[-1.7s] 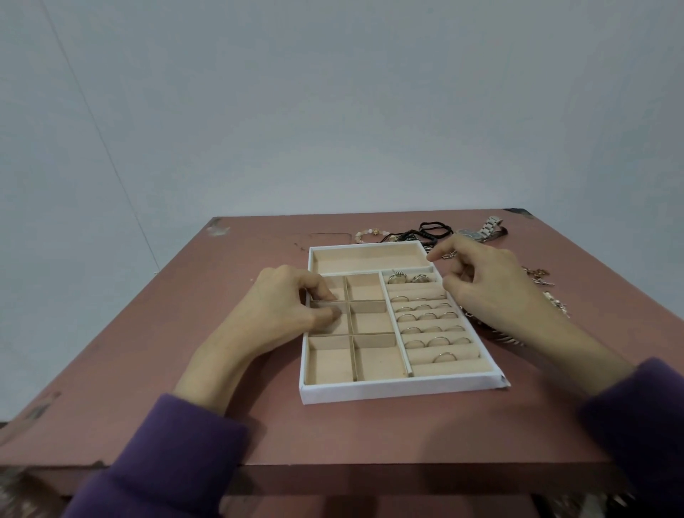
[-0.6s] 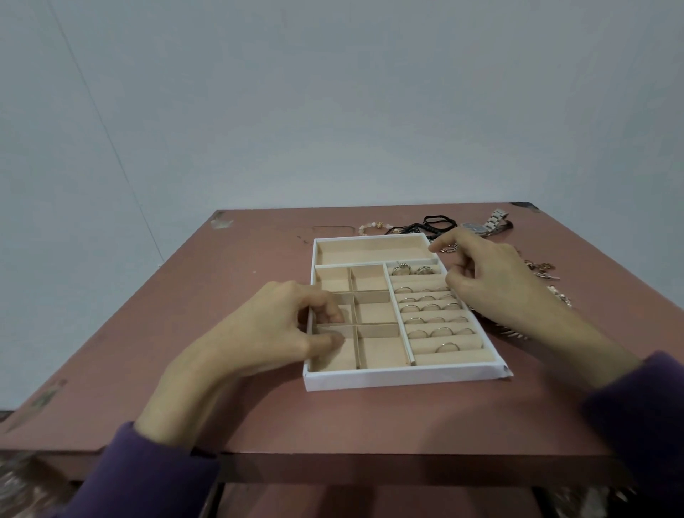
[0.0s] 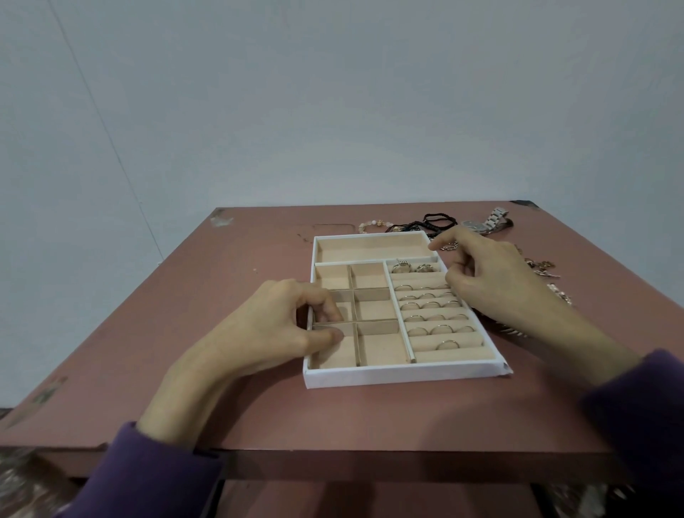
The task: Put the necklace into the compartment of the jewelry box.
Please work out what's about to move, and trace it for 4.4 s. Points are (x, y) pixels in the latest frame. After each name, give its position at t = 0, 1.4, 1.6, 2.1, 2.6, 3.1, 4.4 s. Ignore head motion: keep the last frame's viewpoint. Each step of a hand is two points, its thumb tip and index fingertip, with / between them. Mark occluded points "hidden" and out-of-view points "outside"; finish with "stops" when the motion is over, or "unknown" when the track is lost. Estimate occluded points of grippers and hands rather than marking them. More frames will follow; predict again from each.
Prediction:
silver chain with black clip: hidden (516, 271) (516, 272) (520, 252) (570, 181) (589, 166) (378, 178)
dark metal link chain: (542, 266) (542, 266) (542, 266) (542, 266) (542, 266) hidden (325, 262)
left hand: (343, 332)/(337, 336) (479, 248)/(508, 243) (479, 246)/(508, 239) (480, 245)/(509, 239) (491, 236)/(509, 243) (525, 257)/(533, 256) (317, 233)/(319, 240)
right hand: (455, 269)/(427, 247) (536, 257)/(516, 258) (526, 262)/(509, 258) (534, 231)/(528, 240) (588, 164)/(581, 166) (616, 146)/(605, 146) (391, 157)/(386, 158)

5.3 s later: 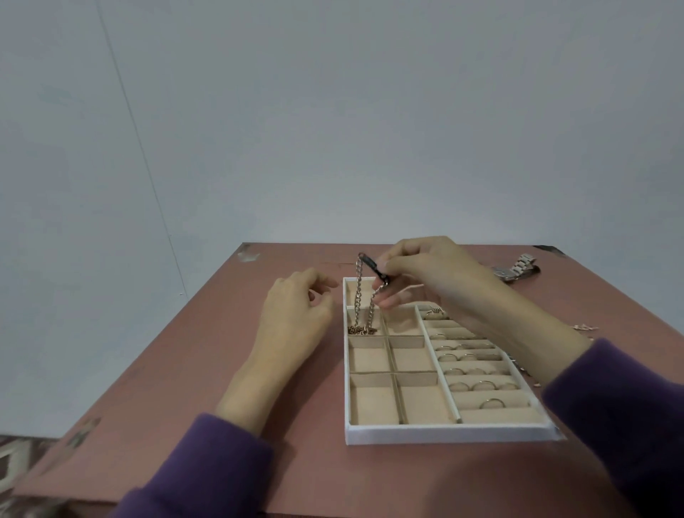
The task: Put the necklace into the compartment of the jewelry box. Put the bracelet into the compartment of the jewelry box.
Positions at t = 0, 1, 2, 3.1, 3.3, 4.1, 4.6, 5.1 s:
silver chain with black clip: (368, 286) (359, 326) (369, 328) stops
beaded hoop with white flower: hidden hidden (598, 348) (599, 349) (596, 345) (625, 289) (602, 300) (596, 302)
left hand: (323, 293)/(340, 284) (321, 298)/(339, 285) (538, 306)/(556, 296) (536, 305)/(561, 307) (536, 306)/(560, 307) (560, 310)/(579, 304) (511, 322)/(533, 328) (513, 319)/(512, 316)
right hand: (379, 269)/(375, 273) (360, 312)/(353, 312) (594, 310)/(571, 309) (600, 345)/(574, 341) (596, 344)/(585, 341) (615, 287)/(616, 275) (595, 296)/(595, 285) (591, 298)/(584, 288)

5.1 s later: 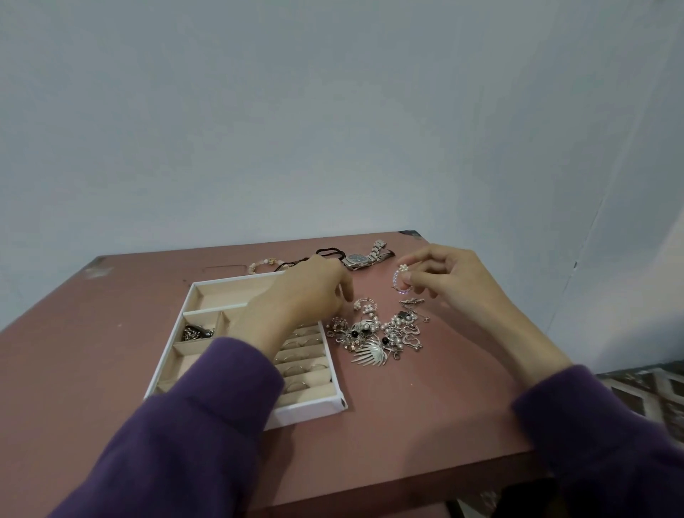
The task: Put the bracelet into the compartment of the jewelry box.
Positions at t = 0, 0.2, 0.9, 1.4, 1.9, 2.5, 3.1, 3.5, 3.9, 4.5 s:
beaded hoop with white flower: (401, 278) (402, 278) (390, 281) (250, 325) (274, 274) (363, 261) (315, 260) (307, 260) (251, 283) (236, 323)
beaded hoop with white flower: (361, 305) (362, 303) (309, 264) (243, 281) (259, 277) (242, 275) (238, 311) (244, 325) stops
pearl strand with black charm: (369, 312) (369, 312) (326, 295) (314, 296) (302, 296) (383, 280) (371, 303) stops
left hand: (350, 302)/(352, 299) (366, 289)/(354, 290) (302, 248)/(308, 247) (228, 273)/(236, 269) (259, 258)/(265, 257) (234, 262)/(242, 259) (239, 298)/(241, 294) (248, 307)/(256, 305) (199, 274)/(214, 269) (184, 269)/(201, 261)
right hand: (402, 275)/(396, 266) (402, 275)/(397, 265) (392, 275)/(388, 266) (244, 321)/(241, 313) (276, 276)/(268, 265) (365, 259)/(360, 254) (320, 254)/(315, 248) (308, 254)/(305, 249) (246, 278)/(237, 270) (240, 309)/(228, 314)

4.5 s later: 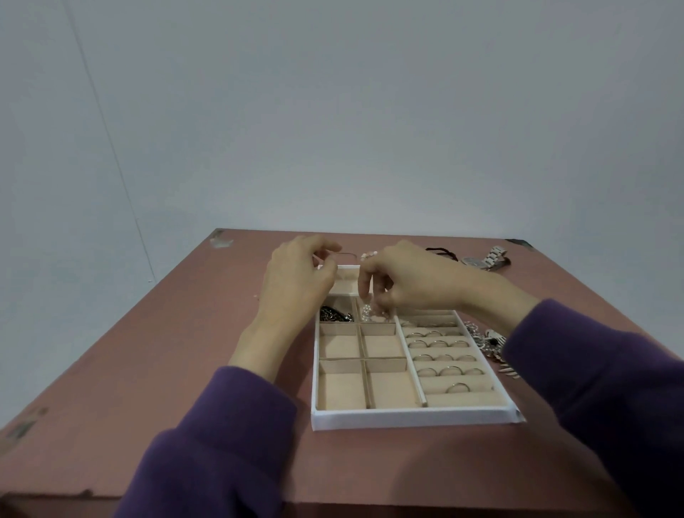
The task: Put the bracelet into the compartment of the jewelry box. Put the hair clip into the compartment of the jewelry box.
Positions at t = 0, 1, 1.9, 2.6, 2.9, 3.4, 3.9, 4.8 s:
silver fan-shaped earring: (501, 338) (501, 338) (547, 291) (541, 289) (459, 283) (386, 294) (368, 309) (336, 348)
silver fan-shaped earring: (520, 366) (520, 366) (524, 368) (491, 302) (357, 309) (340, 343) (337, 349) (337, 349)
left hand: (330, 251)/(343, 246) (482, 300)/(500, 300) (540, 356)/(545, 354) (493, 289)/(492, 292) (353, 297)/(359, 301) (345, 330)/(344, 332) (323, 288)/(326, 296) (283, 279)/(297, 274)
right hand: (376, 298)/(364, 301) (509, 319)/(499, 310) (537, 276)/(532, 277) (534, 277)/(534, 277) (456, 270)/(454, 270) (381, 283)/(382, 285) (360, 298)/(359, 297) (321, 344)/(317, 343)

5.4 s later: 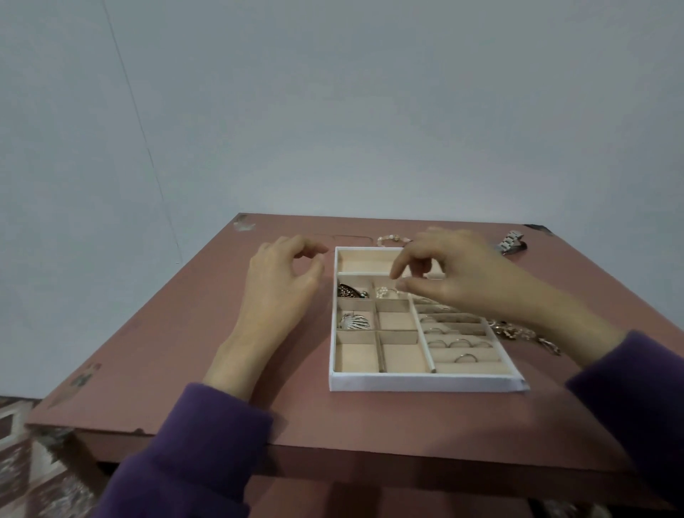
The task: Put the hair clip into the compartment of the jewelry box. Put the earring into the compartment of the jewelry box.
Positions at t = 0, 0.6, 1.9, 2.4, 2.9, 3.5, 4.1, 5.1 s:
pearl strand with black charm: hidden hidden (520, 289) (521, 262) (521, 264) (476, 237) (395, 253) (396, 311)
pearl strand with black charm: (556, 320) (556, 320) (556, 320) (553, 321) (565, 308) (568, 235) (482, 183) (432, 223)
left hand: (318, 253)/(333, 246) (531, 293)/(547, 290) (529, 269)/(531, 259) (542, 219)/(555, 209) (539, 224)/(550, 213) (481, 192)/(495, 177) (399, 216)/(407, 204) (393, 306)/(404, 290)
right hand: (393, 285)/(392, 282) (568, 275)/(554, 274) (572, 287)/(548, 284) (554, 312)/(540, 308) (567, 282)/(563, 286) (569, 171)/(565, 165) (489, 111)/(484, 108) (433, 153)/(425, 151)

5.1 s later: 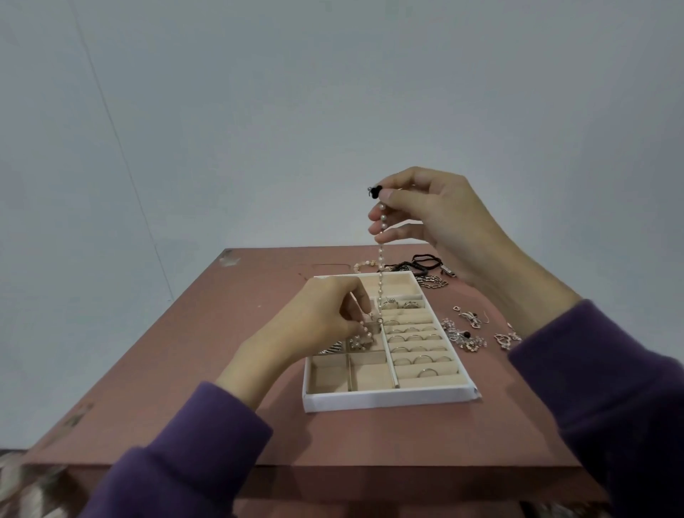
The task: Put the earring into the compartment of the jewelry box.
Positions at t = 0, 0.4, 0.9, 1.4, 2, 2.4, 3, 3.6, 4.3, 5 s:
pearl strand with black charm: (382, 256) (374, 277) (364, 328) (361, 341) (367, 339) stops
dangling crystal earring: (471, 345) (471, 345) (471, 345) (471, 345) (471, 345) (469, 347) (468, 341) (494, 294) stops
left hand: (362, 329)/(371, 314) (345, 297)/(350, 289) (322, 285)/(325, 277) (321, 287)/(327, 277) (426, 286)/(435, 279) (456, 296)/(470, 288) (453, 290)/(465, 280) (449, 288)/(464, 279) (448, 313)/(457, 313) (458, 313)/(454, 312)
right hand: (381, 196)/(373, 194) (369, 223)/(363, 222) (359, 299)/(351, 302) (361, 331)/(352, 334) (478, 311)/(469, 310) (471, 355)/(469, 346) (471, 337)/(479, 344) (510, 271)/(505, 283) stops

